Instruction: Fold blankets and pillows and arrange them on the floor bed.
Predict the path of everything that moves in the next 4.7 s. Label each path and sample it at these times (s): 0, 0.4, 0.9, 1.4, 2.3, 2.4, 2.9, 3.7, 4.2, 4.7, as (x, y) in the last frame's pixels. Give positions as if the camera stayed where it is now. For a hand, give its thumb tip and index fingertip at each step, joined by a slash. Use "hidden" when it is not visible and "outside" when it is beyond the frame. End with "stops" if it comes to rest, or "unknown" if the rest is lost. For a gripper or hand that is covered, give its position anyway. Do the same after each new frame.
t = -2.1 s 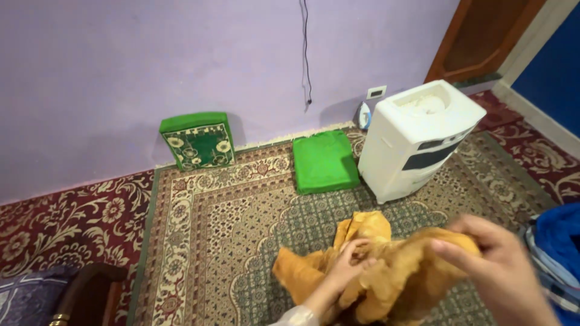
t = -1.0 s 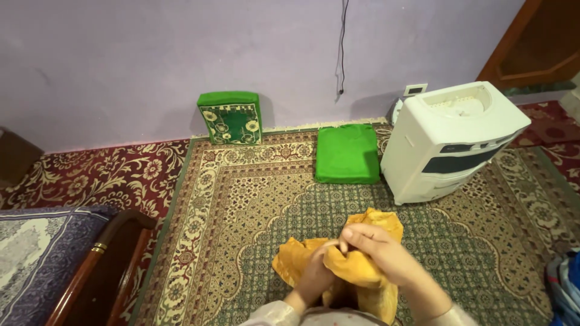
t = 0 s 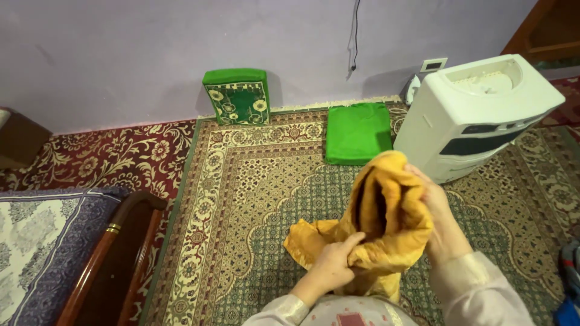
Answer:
yellow floral blanket: (376, 234) (368, 234) (385, 233) (363, 246) (379, 237) (377, 237) (392, 221) (370, 229) (378, 237) (363, 235)
left hand: (348, 263)/(361, 234) (347, 228)/(345, 207) (350, 247)/(361, 232) (366, 251)/(359, 230) (371, 246)/(354, 207) (371, 252)/(357, 219) (318, 219)/(322, 213) (357, 242)/(355, 229) (329, 225)/(325, 212) (354, 241)/(365, 222)
right hand: (401, 169)/(387, 169) (390, 203)/(378, 200) (435, 202)/(441, 185) (379, 243)/(374, 224) (418, 228)/(410, 206) (419, 227)/(412, 206) (474, 216)/(466, 190) (377, 240)/(374, 212) (395, 254)/(390, 228) (411, 252)/(410, 194)

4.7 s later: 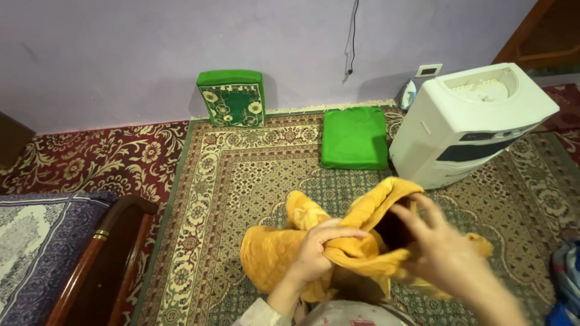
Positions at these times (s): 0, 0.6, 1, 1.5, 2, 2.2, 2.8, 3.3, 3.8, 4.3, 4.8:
yellow floral blanket: (358, 246) (355, 258) (358, 257) (352, 250) (343, 258) (346, 261) (357, 259) (349, 260) (362, 243) (353, 244) (356, 256)
left hand: (349, 253)/(360, 234) (330, 264)/(351, 245) (336, 255)/(341, 223) (325, 248)/(332, 230) (269, 226)/(272, 224) (284, 222)/(292, 219) (327, 242)/(336, 233) (344, 242)/(346, 238) (353, 274)/(366, 258) (338, 254)/(344, 243) (293, 225)/(296, 216)
right hand: (406, 263)/(404, 204) (375, 228)/(370, 224) (361, 216)/(357, 221) (373, 253)/(371, 236) (391, 294)/(374, 272) (391, 238)/(382, 237) (403, 257)/(393, 255) (356, 263)/(356, 236) (402, 202)/(381, 203) (370, 267)/(360, 250) (394, 284)/(378, 248)

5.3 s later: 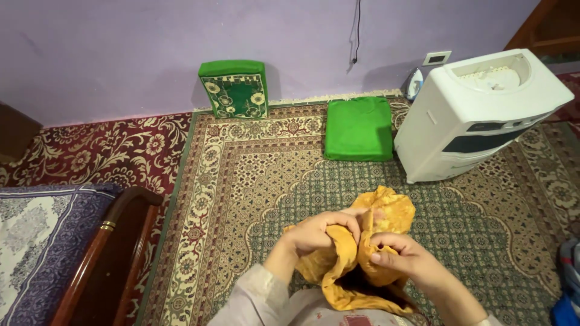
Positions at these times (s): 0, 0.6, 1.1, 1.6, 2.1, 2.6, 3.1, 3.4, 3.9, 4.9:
yellow floral blanket: (358, 254) (358, 223) (299, 202) (298, 230) (295, 243) (297, 248) (324, 264) (318, 252) (302, 256) (317, 210)
left hand: (341, 247)/(354, 240) (335, 170)/(320, 123) (103, 163)/(53, 140) (172, 185)/(133, 152) (220, 273)/(217, 232) (240, 290)/(227, 248) (258, 297)/(251, 276) (249, 251)/(235, 215) (191, 254)/(165, 223) (298, 206)/(295, 182)
right hand: (375, 253)/(369, 247) (397, 222)/(403, 218) (505, 166)/(509, 160) (377, 222)/(371, 204) (325, 261)/(317, 257) (341, 255)/(326, 241) (353, 272)/(346, 263) (378, 266)/(371, 257) (391, 248)/(384, 242) (344, 230)/(339, 195)

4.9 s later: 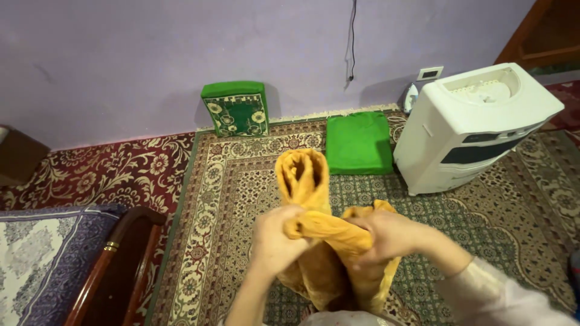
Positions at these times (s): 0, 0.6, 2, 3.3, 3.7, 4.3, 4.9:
yellow floral blanket: (326, 240) (312, 233) (354, 249) (313, 192) (283, 119) (271, 115) (229, 154)
left hand: (307, 237)/(303, 212) (248, 221)/(239, 209) (318, 226)/(336, 221) (151, 146)/(163, 129) (57, 27)/outside outside (153, 257)/(155, 253)
right hand: (355, 259)/(347, 223) (444, 199)/(440, 190) (343, 240)/(339, 210) unknown

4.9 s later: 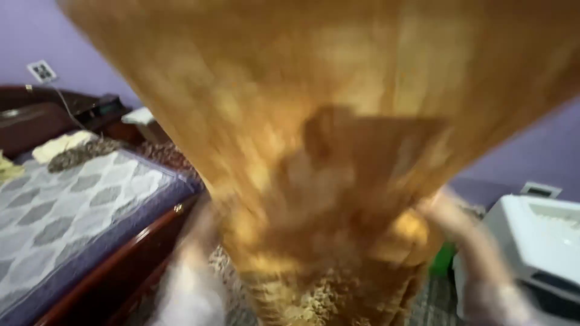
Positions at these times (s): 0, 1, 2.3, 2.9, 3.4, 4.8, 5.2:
yellow floral blanket: (326, 154) (314, 225) (257, 252) (206, 306) outside outside outside
left hand: (242, 220)/(244, 218) (243, 271)/(239, 263) outside outside outside outside outside
right hand: (426, 207)/(421, 201) (394, 220)/(393, 214) (303, 199)/(294, 193) (244, 216)/(229, 207) (159, 241)/(160, 247) outside outside

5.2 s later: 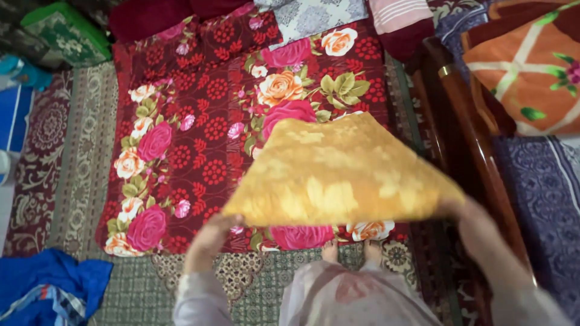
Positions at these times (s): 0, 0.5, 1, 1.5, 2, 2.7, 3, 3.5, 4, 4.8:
yellow floral blanket: (337, 177) (352, 229) (332, 239) (318, 189) (320, 184) (320, 184) (320, 184) hidden hidden hidden
left hand: (238, 216)/(245, 209) (294, 289)/(291, 288) (261, 297)/(259, 297) (258, 181)/(254, 179) (281, 210)/(276, 208) (284, 240)/(284, 236) (225, 257)/(225, 254) (117, 302)/(118, 298) outside outside
right hand: (448, 199)/(436, 193) (431, 292)/(429, 293) (411, 299)/(411, 305) (379, 179)/(380, 180) (361, 183)/(364, 183) (322, 206)/(321, 205) (272, 196)/(271, 195) (137, 228)/(137, 229) (39, 292)/(41, 293) outside

